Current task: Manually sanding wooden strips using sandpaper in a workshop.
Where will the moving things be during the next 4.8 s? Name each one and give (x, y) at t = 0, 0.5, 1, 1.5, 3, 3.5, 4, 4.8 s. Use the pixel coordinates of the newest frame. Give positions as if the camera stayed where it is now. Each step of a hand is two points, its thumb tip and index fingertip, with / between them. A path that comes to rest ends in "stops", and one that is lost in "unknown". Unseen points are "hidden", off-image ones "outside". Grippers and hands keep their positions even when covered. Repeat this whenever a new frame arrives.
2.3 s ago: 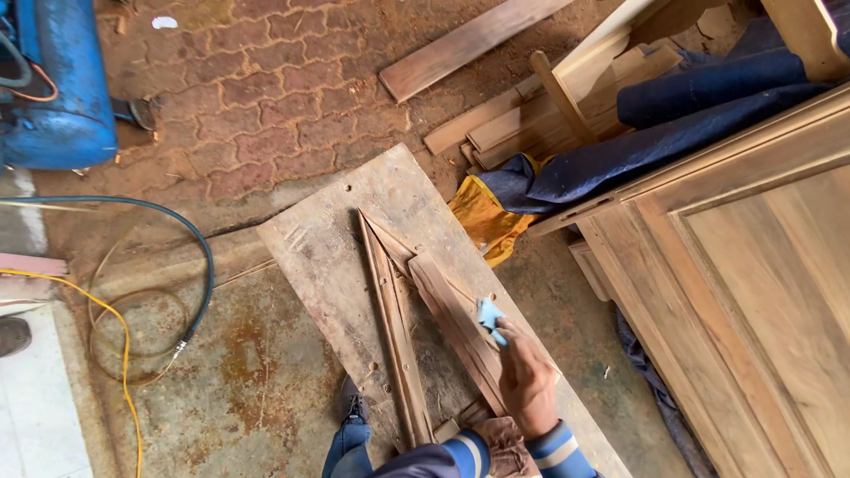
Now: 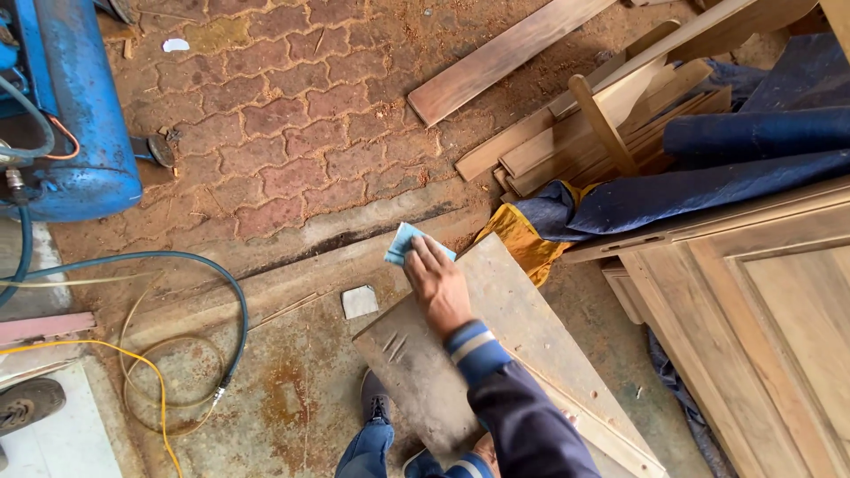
blue folded sandpaper: (413, 246) (415, 254) (432, 297) (429, 307) (417, 259) (422, 265) (497, 358) (446, 304)
whitish-gray sandpaper sheet: hidden hidden (531, 405) (525, 399) (526, 409) (507, 427) (480, 454) (397, 262)
long grooved wooden strip: hidden hidden (494, 366) (490, 358) (504, 405) (535, 430) (588, 473) outside
right hand: (420, 282)/(415, 259) (421, 287)/(415, 265) (432, 336)/(430, 308) (431, 346)/(428, 317) (411, 298)/(415, 271) (415, 309)/(420, 282) (490, 387)/(491, 362) (427, 330)/(441, 310)

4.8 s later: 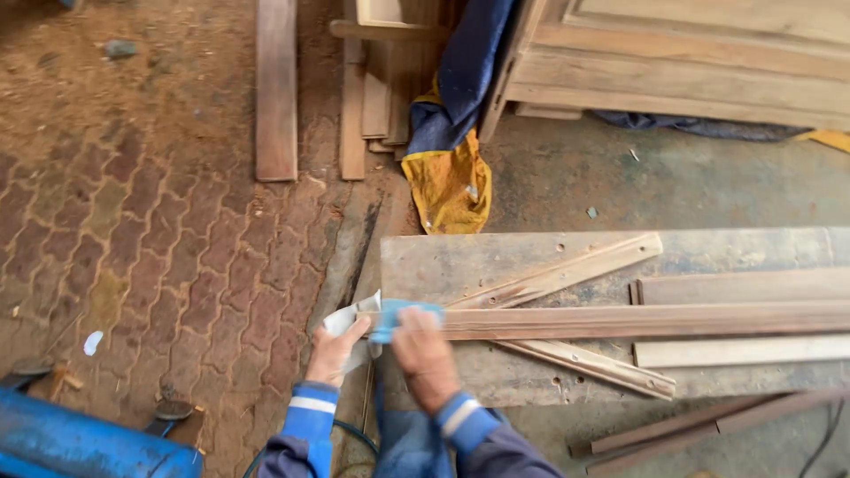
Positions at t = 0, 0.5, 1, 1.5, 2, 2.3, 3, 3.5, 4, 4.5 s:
blue folded sandpaper: (404, 320) (418, 304) (412, 308) (426, 314) (470, 306) (610, 294) (417, 327) (379, 343) (394, 345) (451, 327)
long grooved wooden strip: (611, 321) (607, 310) (623, 309) (624, 310) (644, 309) (641, 307) (609, 309) (593, 312) (583, 308) (621, 311)
left hand: (366, 321)/(366, 311) (359, 321)/(363, 310) (357, 319)/(361, 310) (357, 319)/(360, 310) (353, 319)/(355, 310) (353, 319)/(355, 309) (349, 315)/(354, 308) (351, 317)/(355, 309) (352, 314)/(353, 307) (351, 316)/(348, 309)
right hand: (412, 349)/(404, 329) (420, 321)/(422, 308) (429, 320)/(433, 305) (443, 325)/(448, 312) (476, 317)/(476, 311) (580, 297)/(571, 293) (421, 334)/(426, 325) (393, 362)/(391, 353) (409, 370)/(402, 356) (476, 347)/(463, 330)

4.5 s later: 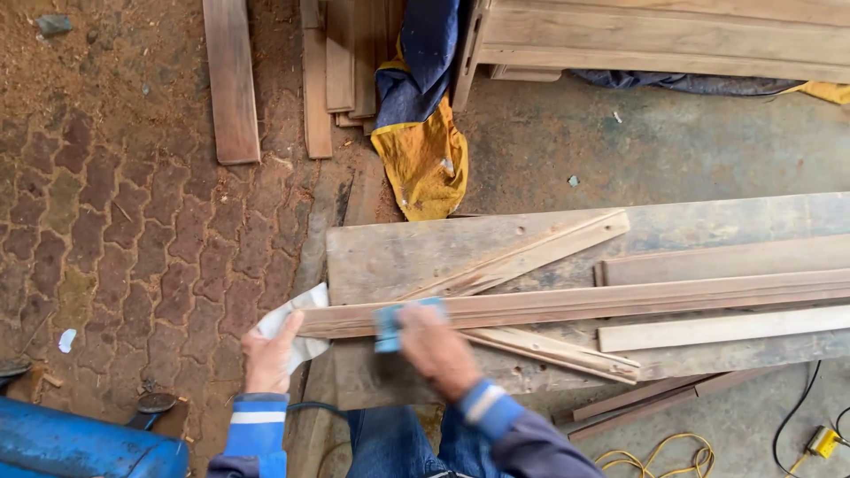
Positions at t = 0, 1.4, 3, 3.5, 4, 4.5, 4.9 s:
blue folded sandpaper: (405, 324) (478, 299) (602, 297) (769, 267) (812, 262) outside outside
whitish-gray sandpaper sheet: (296, 327) (403, 275) hidden (597, 245) (656, 242) (663, 244) (666, 243)
long grooved wooden strip: (578, 304) (641, 286) hidden outside outside outside outside
left hand: (300, 318)/(298, 310) (402, 304)/(407, 266) unknown
right hand: (433, 344)/(418, 326) (494, 316)/(492, 295) (609, 295)/(617, 292) (758, 277)/(760, 266) (803, 278)/(803, 270) outside outside

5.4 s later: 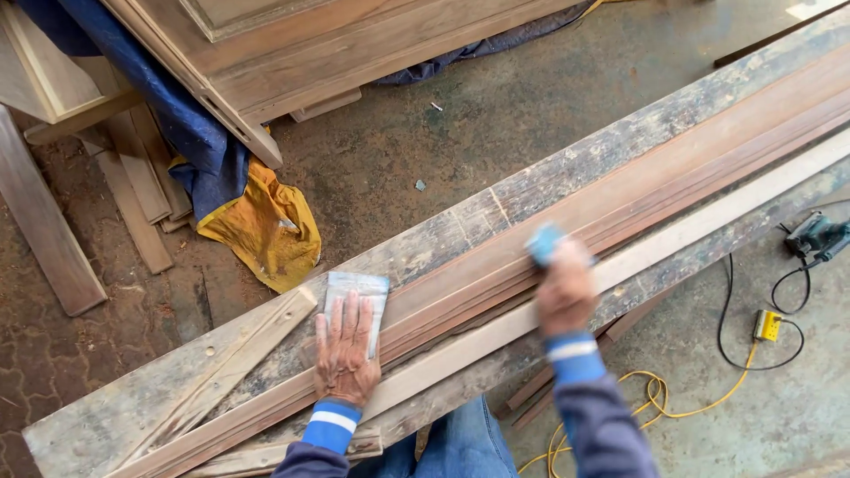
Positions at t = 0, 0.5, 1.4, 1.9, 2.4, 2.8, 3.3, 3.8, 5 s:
blue folded sandpaper: (551, 247) (526, 272) (652, 183) (653, 178) (655, 178) (365, 370) (327, 408) (337, 403) (536, 252)
whitish-gray sandpaper sheet: (356, 307) (334, 313) (573, 228) (463, 310) (219, 422) (222, 417) (225, 424) (223, 422) (225, 406)
long grooved wooden strip: (498, 283) (541, 278) (486, 292) (494, 287) (445, 312) (410, 332) (368, 359) (374, 352) (508, 280)
left hand: (375, 336)/(365, 301) (342, 344)/(329, 310) (583, 269)/(588, 232) (484, 343)/(482, 300) (267, 442)/(239, 410) (260, 430)/(236, 403) (259, 431)/(238, 401) (258, 430)/(239, 399) (262, 422)/(244, 393)
right hand: (537, 269)/(530, 266) (522, 287)/(518, 275) (658, 204)/(656, 190) (658, 206)/(656, 203) (654, 204)/(655, 201) (382, 385)/(371, 372) (345, 425)/(328, 416) (366, 409)/(349, 404) (533, 265)/(526, 260)

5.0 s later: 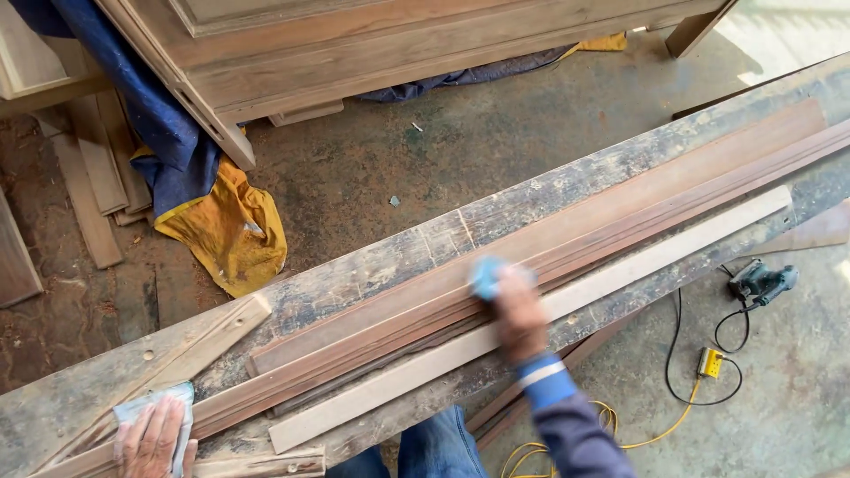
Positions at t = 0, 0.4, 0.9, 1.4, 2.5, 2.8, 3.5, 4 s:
blue folded sandpaper: (495, 278) (377, 334) (232, 419) (218, 420) (302, 365) (313, 369) (269, 386) (298, 373)
whitish-gray sandpaper sheet: (157, 418) (166, 416) (139, 431) (113, 444) (70, 445) (67, 445) outside outside
long grooved wooden strip: (465, 304) (459, 303) (340, 365) (297, 383) (309, 372) (311, 375) (298, 382) (294, 383)
left hand: (196, 437)/(180, 405) (207, 434)/(187, 401) (173, 448)/(150, 416) (134, 463)/(117, 426) (116, 453)/(78, 425) (114, 454)/(77, 424) outside outside
right hand: (492, 291)/(486, 285) (401, 339)/(393, 326) (256, 437)/(241, 426) (238, 439)/(221, 426) (300, 392)/(287, 384) (313, 384)/(302, 373) (266, 406)/(250, 402) (300, 391)/(285, 386)

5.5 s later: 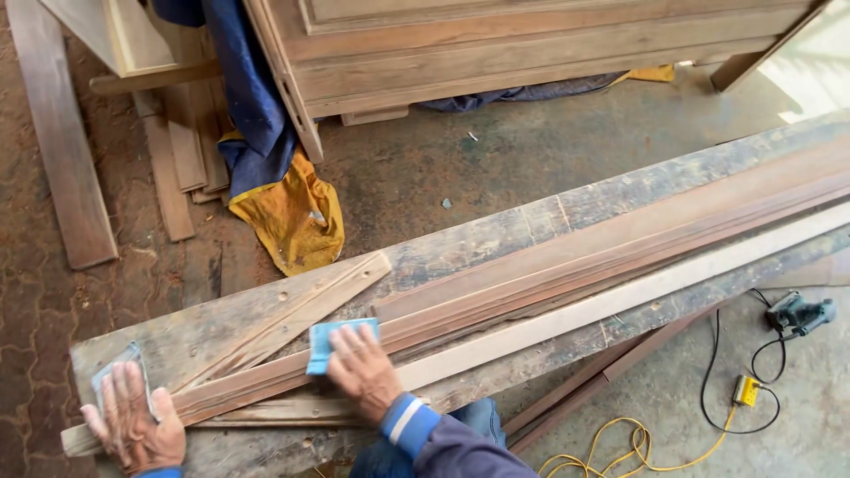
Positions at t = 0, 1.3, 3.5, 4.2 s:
blue folded sandpaper: (340, 345) (186, 418) (770, 190) (673, 246)
whitish-gray sandpaper sheet: (122, 380) (67, 407) hidden hidden
long grooved wooden strip: (485, 304) (381, 347) hidden (695, 238)
left hand: (165, 394)/(133, 368) (108, 412)/(76, 391) unknown
right hand: (363, 353)/(358, 349) (220, 437)/(195, 427) (771, 197)/(762, 201) (676, 245)/(683, 240)

